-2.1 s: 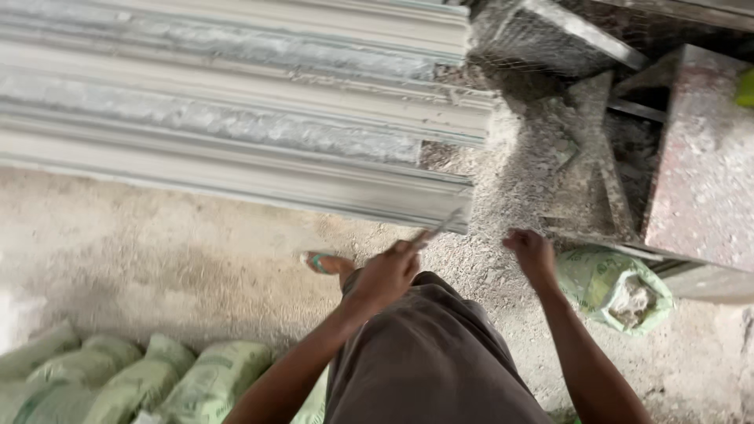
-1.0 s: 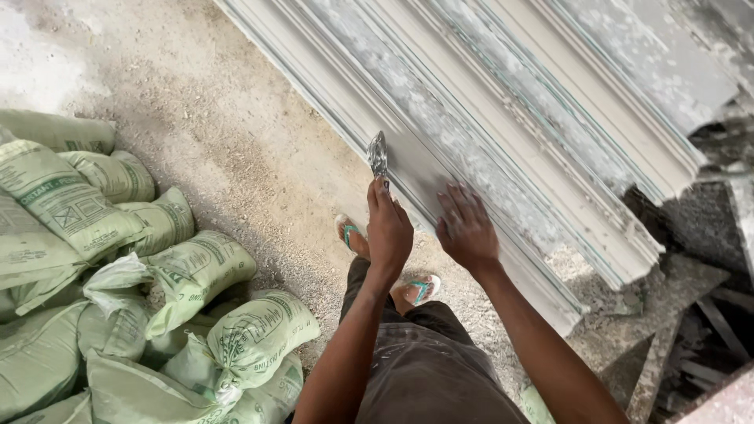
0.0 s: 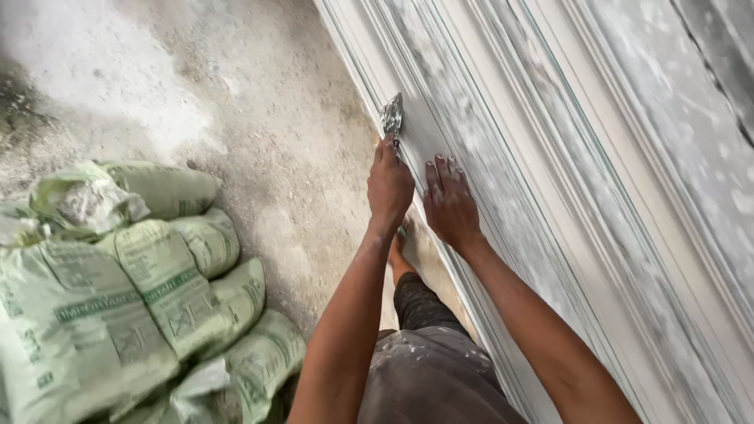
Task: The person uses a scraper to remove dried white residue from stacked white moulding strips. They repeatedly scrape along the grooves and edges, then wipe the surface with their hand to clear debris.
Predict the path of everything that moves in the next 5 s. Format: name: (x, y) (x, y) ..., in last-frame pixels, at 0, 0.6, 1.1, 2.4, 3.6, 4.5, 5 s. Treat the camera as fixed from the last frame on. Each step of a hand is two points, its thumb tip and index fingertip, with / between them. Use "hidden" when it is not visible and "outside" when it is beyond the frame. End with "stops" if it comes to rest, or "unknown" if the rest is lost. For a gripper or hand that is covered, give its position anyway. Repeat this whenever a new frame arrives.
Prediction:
metal scraper: (392, 125) outside outside outside outside outside outside
left hand: (399, 161)/(393, 136) outside outside outside outside outside outside
right hand: (426, 190)/(427, 163) outside outside outside outside outside outside

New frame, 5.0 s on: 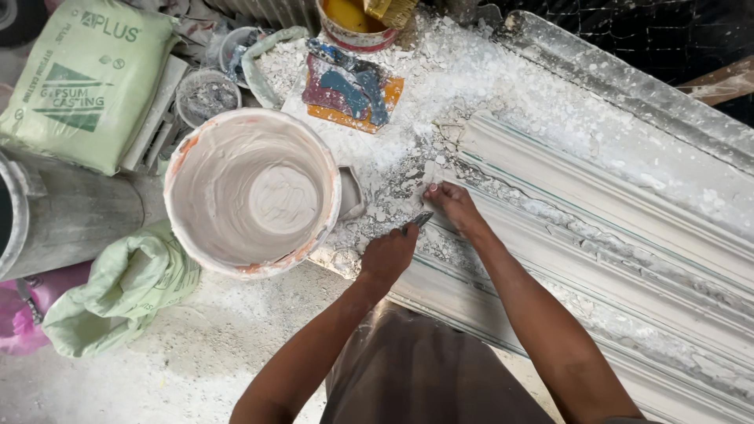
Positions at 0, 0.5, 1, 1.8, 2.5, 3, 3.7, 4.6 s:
metal scraper: (413, 224) (418, 222) (418, 199) hidden hidden (430, 176) (437, 172) (565, 235)
left hand: (405, 241)/(406, 230) (407, 238)/(409, 226) (418, 223)/(420, 215) (423, 218)/(429, 200) (441, 200)/(434, 201) (421, 188)/(422, 168) (441, 191)/(421, 157) (552, 239)/(555, 234)
right hand: (429, 182)/(424, 192) (454, 182)/(467, 191) (457, 181)/(464, 163) (447, 191)/(451, 189) (465, 193)/(468, 203) (462, 196)/(462, 202) (500, 220)/(505, 206) (601, 255)/(588, 243)

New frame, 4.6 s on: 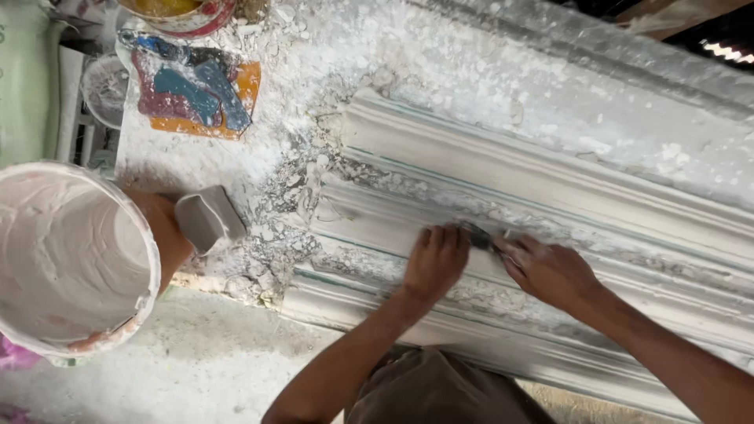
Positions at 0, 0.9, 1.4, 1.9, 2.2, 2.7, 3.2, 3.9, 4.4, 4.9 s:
metal scraper: (471, 234) (433, 221) (400, 214) (687, 286) (661, 284) outside outside outside outside outside
left hand: (455, 241)/(460, 233) (424, 238)/(430, 223) (380, 219)/(403, 207) (683, 281)/(679, 277) (642, 276)/(665, 276) outside outside outside outside outside
right hand: (504, 261)/(495, 244) (457, 316)/(473, 276) (627, 334)/(656, 322) (625, 333)/(653, 321) (726, 380)/(752, 365) outside outside outside outside outside

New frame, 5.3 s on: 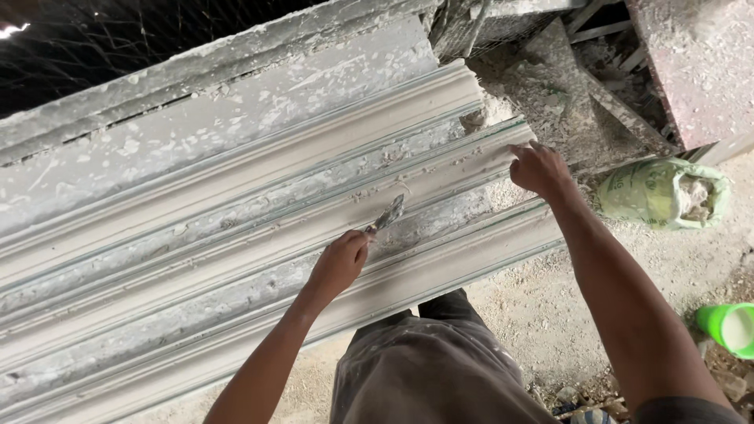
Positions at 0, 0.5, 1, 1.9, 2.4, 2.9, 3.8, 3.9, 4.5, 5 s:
metal scraper: (384, 219) (500, 176) (527, 168) (401, 222) (299, 263) (139, 321) outside outside outside outside
left hand: (368, 247)/(374, 241) (493, 211)/(497, 198) (523, 201)/(527, 183) (443, 218)/(410, 225) (333, 262)/(310, 264) (174, 325)/(155, 319) outside outside outside outside
right hand: (513, 163)/(504, 148) (544, 147)/(527, 139) (552, 92)/(538, 88) (407, 199)/(391, 201) (407, 205)/(391, 202) (372, 212)/(369, 208) (54, 352)/(18, 344) (40, 354)/(8, 345) outside outside

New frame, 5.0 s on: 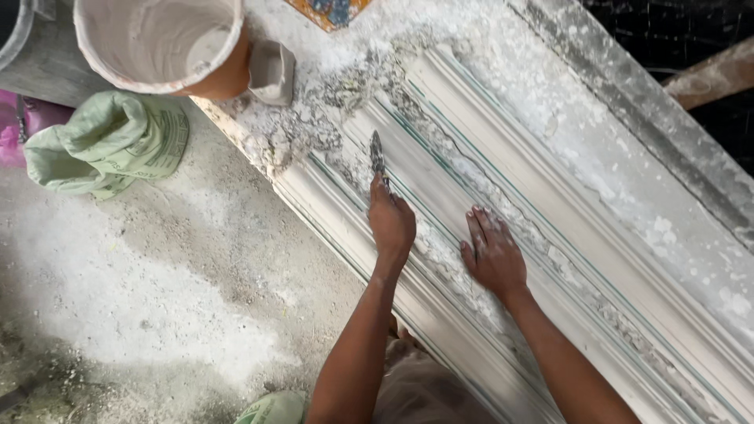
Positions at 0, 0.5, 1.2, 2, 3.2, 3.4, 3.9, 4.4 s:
metal scraper: (378, 163) (365, 154) (335, 150) (362, 66) (408, 69) (398, 67) (409, 60) (386, 61)
left hand: (394, 198)/(380, 173) (376, 182)/(366, 161) (338, 170)/(335, 171) (355, 83)/(349, 70) (408, 52)/(402, 91) (379, 81)/(390, 73) (390, 80)/(400, 71) (381, 76)/(383, 57)
right hand: (462, 243)/(467, 212) (466, 244)/(469, 214) (472, 217)/(474, 198) (401, 46)/(400, 65) (431, 56)/(424, 34) (431, 58)/(434, 50) (429, 50)/(436, 57) (421, 62)/(431, 62)

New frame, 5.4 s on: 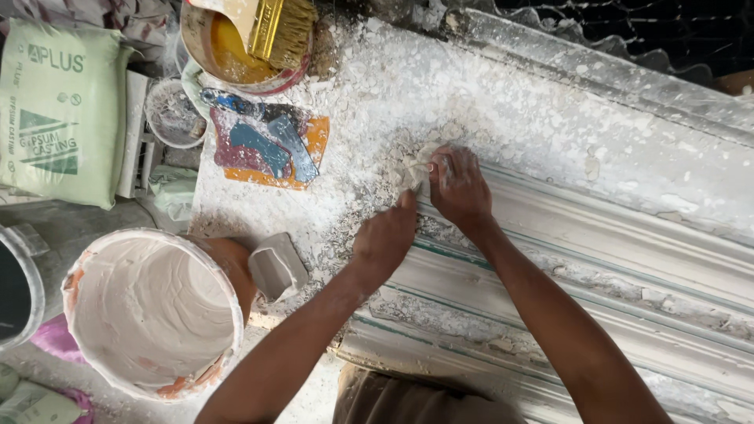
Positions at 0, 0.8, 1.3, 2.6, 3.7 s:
metal scraper: (416, 192) (411, 193) (420, 187) (396, 190) (416, 175)
left hand: (404, 225)/(405, 217) (397, 224)/(400, 207) (405, 216)/(408, 208) (403, 213)/(388, 191) (404, 197)/(409, 173)
right hand: (428, 165)/(436, 165) (422, 172)/(434, 167) (429, 168)/(436, 163) (430, 196)/(439, 195) (442, 176)/(450, 190)

